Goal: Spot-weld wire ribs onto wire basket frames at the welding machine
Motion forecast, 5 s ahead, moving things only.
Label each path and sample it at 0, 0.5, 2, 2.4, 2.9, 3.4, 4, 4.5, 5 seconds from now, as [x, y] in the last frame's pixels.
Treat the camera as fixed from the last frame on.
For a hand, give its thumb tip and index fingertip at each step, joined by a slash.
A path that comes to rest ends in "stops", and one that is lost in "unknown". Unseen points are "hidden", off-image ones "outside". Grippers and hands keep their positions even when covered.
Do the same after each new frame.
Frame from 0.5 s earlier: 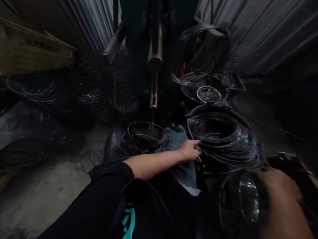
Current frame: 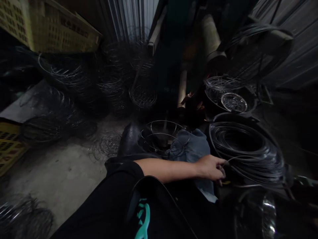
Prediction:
round wire basket frame: [162, 137] [163, 139] [180, 113] [181, 111] [181, 108] [179, 108] [180, 110] stops
thin wire ring: [246, 171] [175, 148] [186, 100] [186, 98] [188, 95] [186, 95] [187, 103] stops
left hand: [222, 174]/[236, 166] [152, 144]/[146, 126] [168, 109]/[174, 104] [170, 107]/[176, 101] [170, 104]/[175, 98] [171, 103]/[175, 96] [188, 122]/[176, 106] [184, 119]/[172, 105] [186, 116]/[175, 104]

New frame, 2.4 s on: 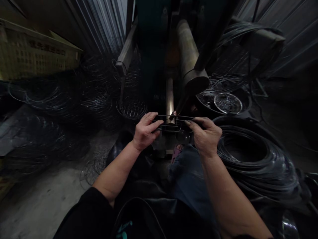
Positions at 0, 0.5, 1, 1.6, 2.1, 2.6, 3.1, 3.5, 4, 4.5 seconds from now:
thin wire ring: [174, 118] [175, 114] [174, 113] [177, 119] [174, 120] [174, 121] [174, 120] [175, 122] [174, 121] [177, 124]
left hand: [158, 128]/[163, 122] [158, 125]/[161, 118] [158, 124]/[162, 115] [182, 140]/[166, 122] [176, 140]/[162, 122] [177, 137]/[164, 120] [177, 137]/[164, 121] [177, 137]/[165, 122] [171, 130]/[168, 125] [171, 128]/[168, 127]
right hand: [188, 120]/[190, 122] [186, 117]/[188, 119] [185, 116]/[188, 117] [197, 137]/[198, 135] [186, 129]/[183, 130] [182, 123]/[180, 125] [183, 123]/[181, 124] [187, 131]/[185, 132] [187, 131]/[185, 133] [191, 143]/[193, 141]

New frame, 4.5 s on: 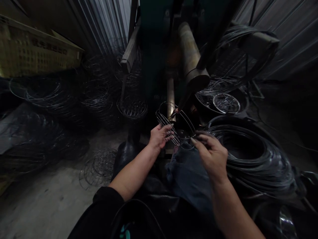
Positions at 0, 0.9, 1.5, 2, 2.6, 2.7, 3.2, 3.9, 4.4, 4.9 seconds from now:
left hand: [172, 125]/[169, 124] [177, 145]/[171, 126] [173, 131]/[165, 116] [174, 132]/[166, 118] [172, 123]/[166, 118] [171, 124]/[166, 119] [163, 120]/[161, 121] [163, 117]/[163, 119] stops
right hand: [192, 139]/[193, 137] [192, 147]/[196, 138] [184, 122]/[181, 124] [194, 143]/[193, 141] [185, 122]/[185, 123] [190, 128]/[191, 127] [189, 128]/[187, 127] [190, 126]/[188, 124] [188, 129]/[189, 127] [189, 126]/[187, 125]

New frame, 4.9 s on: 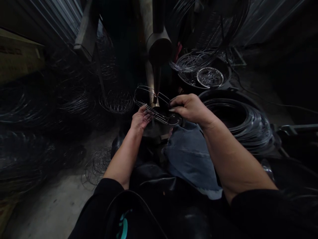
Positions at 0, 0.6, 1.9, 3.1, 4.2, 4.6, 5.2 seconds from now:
round wire basket frame: [157, 106] [157, 109] [160, 113] [158, 112] [157, 112] [157, 114] [152, 112]
thin wire ring: [158, 102] [158, 104] [162, 109] [159, 107] [158, 107] [158, 109] [154, 108]
left hand: [146, 106]/[146, 107] [147, 107]/[147, 109] [152, 112]/[153, 115] [146, 110]/[157, 118] [159, 118]/[147, 107] [162, 120]/[150, 108] [157, 118]/[145, 107]
right hand: [170, 110]/[168, 110] [171, 111]/[168, 112] [180, 126]/[180, 122] [166, 110]/[166, 107] [165, 106]/[167, 103] [166, 106]/[169, 103] [170, 130]/[169, 124]

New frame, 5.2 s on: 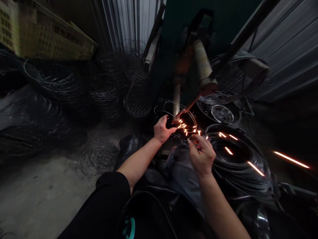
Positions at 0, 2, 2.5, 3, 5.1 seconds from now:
round wire basket frame: hidden [99, 158] [103, 147] [110, 131] [168, 151]

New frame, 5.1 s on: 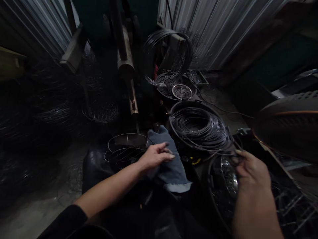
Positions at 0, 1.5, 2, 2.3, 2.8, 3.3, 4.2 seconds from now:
round wire basket frame: [127, 150] [132, 154] [135, 149] [130, 146] [134, 132] [134, 120] [134, 113]
thin wire ring: hidden hidden [147, 158] [145, 153] [134, 129] [134, 114] [133, 106]
left hand: [176, 154]/[173, 145] [154, 162]/[157, 156] [123, 155]/[120, 136] [120, 147]/[120, 132] [121, 135]/[123, 123] [123, 126]/[125, 120] [124, 118]/[125, 113]

